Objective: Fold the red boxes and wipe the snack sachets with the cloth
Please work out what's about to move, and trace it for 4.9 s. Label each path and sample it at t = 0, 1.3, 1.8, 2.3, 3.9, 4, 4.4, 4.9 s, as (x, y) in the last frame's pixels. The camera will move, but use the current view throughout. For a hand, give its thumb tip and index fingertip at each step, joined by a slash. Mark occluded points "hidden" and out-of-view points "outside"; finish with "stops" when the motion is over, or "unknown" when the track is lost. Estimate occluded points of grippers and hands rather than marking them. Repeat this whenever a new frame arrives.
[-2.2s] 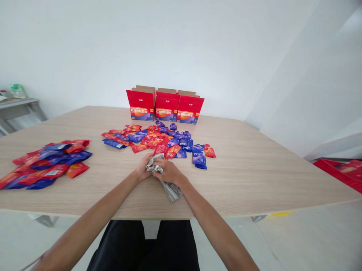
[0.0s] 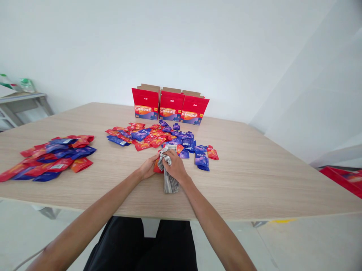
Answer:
grey striped cloth: (169, 173) (169, 183) (169, 182) (169, 183) (168, 176) (168, 180) (168, 174) (169, 171)
red snack sachet: (158, 166) hidden hidden hidden (42, 140) stops
red snack sachet: (142, 145) (142, 145) (142, 145) (142, 145) (155, 165) (156, 154) (157, 161) (158, 162)
right hand: (163, 159)/(159, 156) (157, 172)/(153, 171) (158, 172)/(154, 170) (158, 172)/(153, 170) (160, 165)/(156, 162) (157, 172)/(152, 170) (163, 161)/(159, 158) (167, 157)/(164, 154)

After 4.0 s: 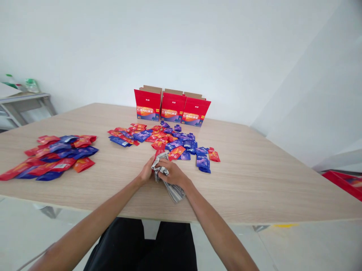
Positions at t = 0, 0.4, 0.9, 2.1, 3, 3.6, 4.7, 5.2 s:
grey striped cloth: (169, 181) (169, 175) (171, 172) (171, 176) (170, 175) (169, 176) (168, 179) (169, 184)
red snack sachet: (158, 155) (158, 163) (159, 163) (155, 157) (159, 167) (158, 165) (154, 165) hidden
left hand: (155, 154)/(163, 159) (159, 156)/(165, 158) (161, 156)/(168, 157) (158, 155)/(157, 156) (161, 159)/(164, 159) stops
right hand: (159, 173)/(153, 171) (164, 162)/(161, 159) (168, 158)/(165, 155) (165, 162)/(163, 161) (165, 160)/(162, 156) (163, 161)/(159, 157) (159, 168)/(153, 164) (158, 172)/(153, 168)

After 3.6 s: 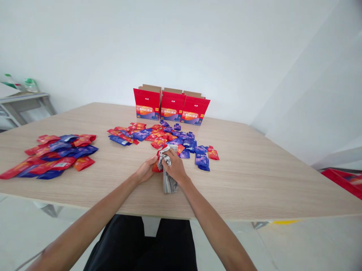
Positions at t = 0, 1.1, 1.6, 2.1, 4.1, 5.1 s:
grey striped cloth: (169, 174) (167, 177) (169, 182) (169, 180) (171, 173) (172, 168)
red snack sachet: (157, 163) (154, 163) hidden hidden (63, 142) (63, 142)
red snack sachet: hidden (159, 142) (159, 142) (159, 142) (158, 163) (162, 154)
right hand: (163, 159)/(159, 155) (159, 166)/(153, 162) (158, 170)/(152, 166) (158, 169)/(153, 166) (165, 160)/(161, 157) (170, 155)/(168, 154)

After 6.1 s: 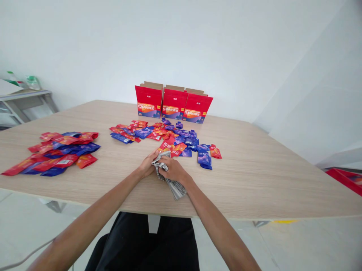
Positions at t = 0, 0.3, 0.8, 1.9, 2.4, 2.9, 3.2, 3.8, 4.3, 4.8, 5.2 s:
grey striped cloth: (170, 179) (172, 172) (173, 172) (172, 173) (171, 177) (176, 173) (176, 172) (168, 177) stops
red snack sachet: (165, 148) (163, 160) (162, 157) hidden (50, 136) stops
blue snack sachet: hidden hidden hidden (170, 144) (170, 144) (170, 144) (169, 143) (156, 155) (159, 164) stops
left hand: (161, 151)/(164, 148) (165, 155)/(169, 151) (166, 158)/(169, 149) (80, 131)/(61, 122) (120, 141)/(124, 138) (164, 147)/(167, 145) (164, 146)/(165, 147) (157, 142)/(153, 143) (161, 149)/(164, 156) (161, 150)/(165, 154) (161, 150)/(167, 153)
right hand: (161, 168)/(155, 166) (168, 156)/(164, 152) (167, 157)/(163, 153) (166, 158)/(163, 155) (161, 164)/(158, 163) (169, 159)/(166, 158) (169, 159)/(165, 156) (160, 164)/(157, 162) (161, 164)/(156, 161) (163, 162)/(159, 157) (161, 164)/(157, 158)

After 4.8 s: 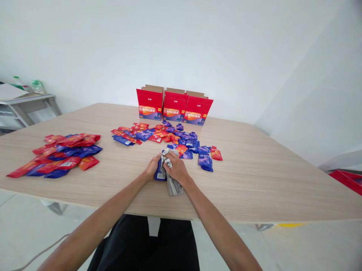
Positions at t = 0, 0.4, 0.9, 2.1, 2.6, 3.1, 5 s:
grey striped cloth: (172, 176) (171, 178) (170, 182) (171, 178) (172, 176) (172, 180) (170, 185)
blue snack sachet: (161, 169) (159, 167) (160, 158) (161, 151) (163, 150) (166, 151) (81, 123)
left hand: (162, 152)/(166, 156) (162, 152)/(168, 155) (160, 149)/(168, 153) (161, 153)/(160, 150) (161, 153)/(163, 152) (161, 152)/(166, 155) (89, 117)/(86, 115)
right hand: (164, 164)/(160, 159) (162, 165)/(158, 160) (159, 172)/(153, 169) (162, 165)/(159, 161) (164, 165)/(161, 163) (162, 168)/(157, 164) (160, 171)/(156, 169)

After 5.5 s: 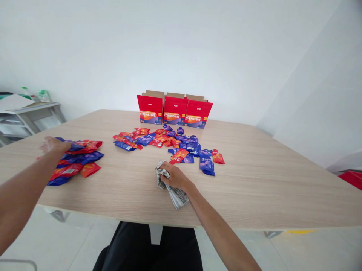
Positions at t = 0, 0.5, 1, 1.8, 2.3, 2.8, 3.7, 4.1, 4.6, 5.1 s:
grey striped cloth: (172, 189) (171, 189) (173, 193) (173, 194) (174, 192) (174, 192) (175, 180) (179, 186) (177, 181) (171, 183)
blue snack sachet: hidden hidden hidden hidden hidden hidden (155, 155) (158, 169) (169, 156) (162, 155)
bunch of red and blue sachets: (126, 142) (126, 142) (126, 142) (127, 142) (136, 143) (140, 143) stops
right hand: (161, 176)/(157, 174) (161, 177)/(155, 174) (160, 180)/(157, 180) (160, 182)/(156, 182) (161, 182)/(157, 182) (162, 182)/(159, 183) (168, 165)/(168, 150) (169, 168)/(167, 166) (169, 159)/(167, 160) (165, 164)/(169, 152)

